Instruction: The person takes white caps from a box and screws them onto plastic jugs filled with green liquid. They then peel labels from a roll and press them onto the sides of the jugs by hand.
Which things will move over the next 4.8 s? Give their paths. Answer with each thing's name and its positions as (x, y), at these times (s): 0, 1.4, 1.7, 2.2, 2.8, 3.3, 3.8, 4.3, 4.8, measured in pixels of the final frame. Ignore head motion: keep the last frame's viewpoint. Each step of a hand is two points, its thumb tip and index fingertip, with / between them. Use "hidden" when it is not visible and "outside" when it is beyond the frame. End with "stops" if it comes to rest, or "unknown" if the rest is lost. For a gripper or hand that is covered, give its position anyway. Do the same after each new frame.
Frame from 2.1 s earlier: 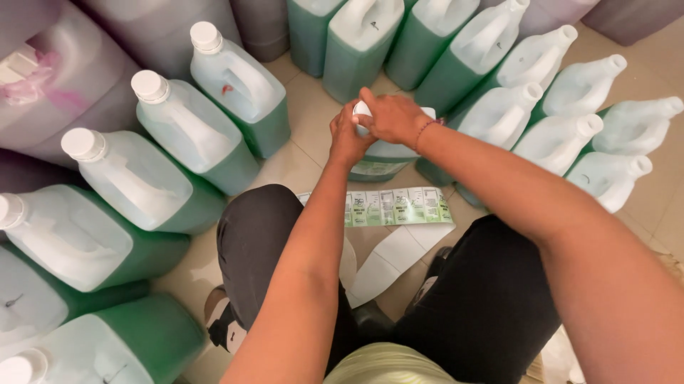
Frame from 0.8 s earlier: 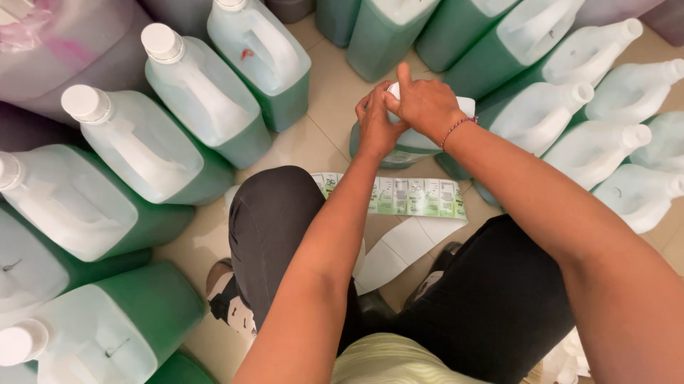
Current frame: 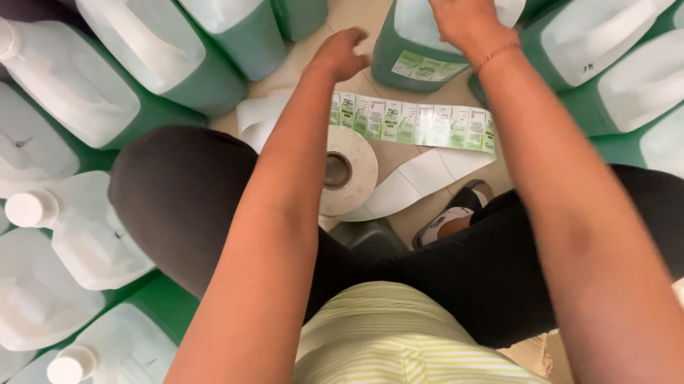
capped jug of green liquid with black mark: (436, 37) (428, 34) (428, 34) (428, 34) (428, 34) (455, 18) (407, 5) (263, 65) (218, 112)
roll of green and white labels: (338, 171) (324, 171) (334, 172) (416, 177) (421, 162) (427, 164) (427, 164) hidden hidden
left hand: (368, 62)/(362, 30) (313, 172)/(322, 131) (330, 164)/(335, 128) (412, 160)/(422, 130) (450, 188)/(457, 182) outside outside (259, 52)/(268, 31) (221, 108)/(194, 84)
right hand: outside/(438, 16) (337, 171)/(348, 130) (347, 171)/(361, 133) (420, 164)/(445, 135) (509, 42)/(514, 41) (498, 7)/outside outside (289, 49)/(285, 22) (239, 109)/(254, 80)

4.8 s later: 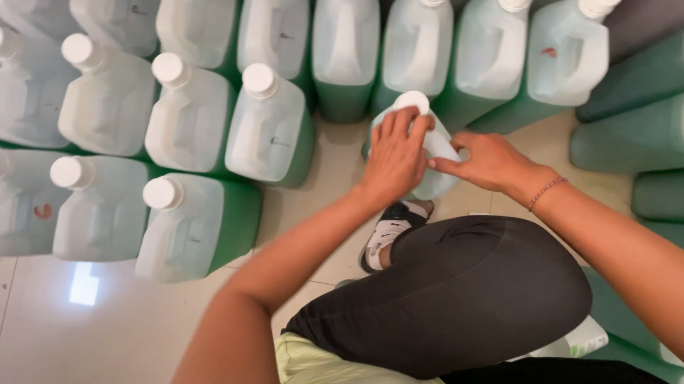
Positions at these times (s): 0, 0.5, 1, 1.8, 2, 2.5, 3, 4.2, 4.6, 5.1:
capped jug of green liquid with black mark: (417, 155) (400, 161) (371, 178) (255, 256) (246, 250) (255, 241) (242, 260) stops
capped jug of green liquid: (486, 59) (486, 59) (486, 59) (486, 59) (486, 59) (486, 59) (486, 59) (429, 146) (351, 170) (321, 154)
capped jug of green liquid with red mark: (558, 59) (558, 59) (558, 59) (558, 59) (558, 59) (558, 59) (558, 59) (515, 150) (496, 164) (492, 168)
left hand: (421, 154)/(429, 129) (457, 207)/(433, 175) (389, 207)/(377, 199) (259, 276)/(245, 273) (253, 266)/(240, 267) (257, 257)/(232, 246) (460, 128)/(450, 89) (451, 158)/(435, 110) (355, 174)/(338, 137) (329, 156)/(310, 119)
right hand: (432, 167)/(452, 153) (419, 172)/(443, 166) (379, 174)/(398, 154) (281, 236)/(253, 219) (264, 222)/(235, 211) (279, 200)/(247, 179) (538, 98)/(539, 84) (529, 170)/(558, 130) (524, 182)/(548, 141) (523, 164)/(551, 143)

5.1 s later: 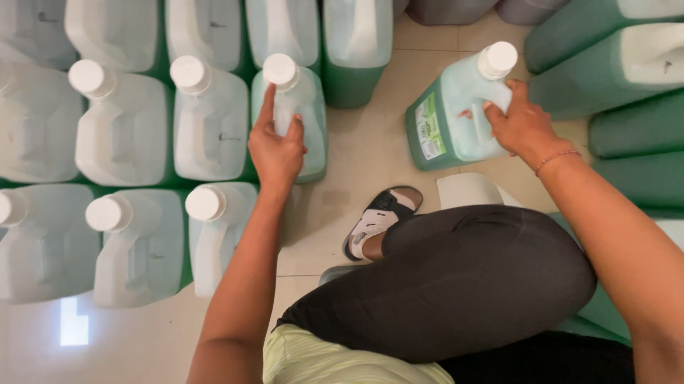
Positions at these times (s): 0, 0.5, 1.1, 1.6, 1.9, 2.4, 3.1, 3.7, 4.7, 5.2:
capped jug of green liquid: (289, 119) (312, 84) stops
capped jug of green liquid with red mark: (460, 115) (471, 105) (433, 116) (359, 178) (324, 236) (287, 261) (297, 187) stops
left hand: (296, 119)/(272, 82) (441, 111)/(434, 91) (452, 101)/(435, 113) (375, 182)/(361, 183) (342, 243)/(325, 239) (294, 263)/(289, 271) (336, 185)/(317, 173) (670, 361)/(680, 345) (521, 332)/(528, 334) (464, 231)/(473, 222)
right hand: (487, 107)/(512, 84) (497, 97)/(498, 99) (472, 110)/(474, 67) (383, 164)/(392, 124) (346, 226)/(349, 193) (290, 239)/(269, 220) outside outside outside outside

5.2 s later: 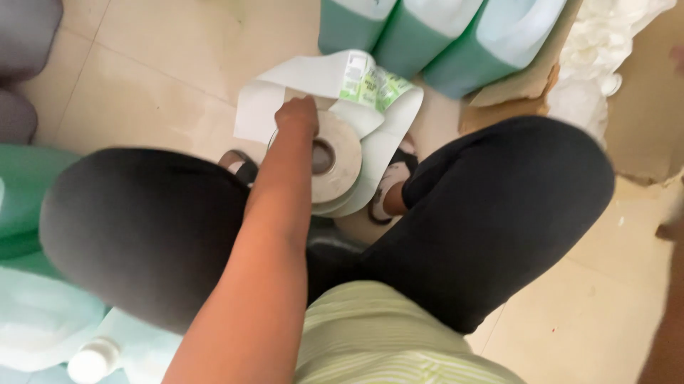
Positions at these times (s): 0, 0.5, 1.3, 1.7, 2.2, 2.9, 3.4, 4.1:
roll of green and white labels: (321, 159) (321, 159) (321, 159) (298, 154) (283, 185) (301, 121) (293, 126) (304, 130)
left hand: (308, 125)/(307, 107) (324, 86)/(329, 80) (330, 80)/(338, 53) outside unknown
right hand: (667, 73)/(673, 55) outside outside outside outside outside outside outside

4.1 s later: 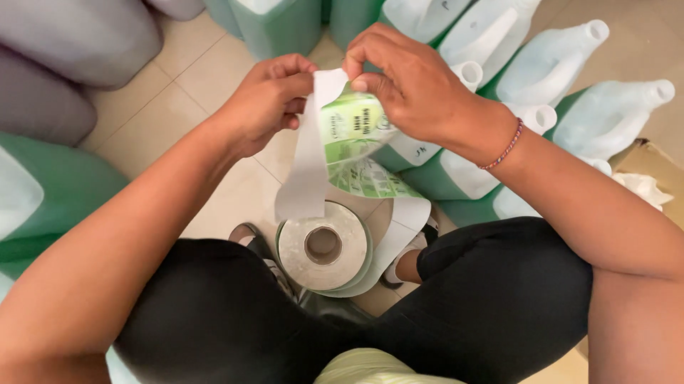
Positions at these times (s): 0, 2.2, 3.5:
roll of green and white labels: (323, 246) (333, 265) (333, 265)
green and white label: (355, 117) (418, 41) (352, 102)
uncapped jug of green liquid: (417, 139) (428, 137) (181, 101)
left hand: (317, 81)/(315, 80) (453, 132)/(443, 140) (167, 46)/(189, 57)
right hand: (359, 82)/(358, 74) (578, 16)/(563, 10) (365, 73)/(357, 71)

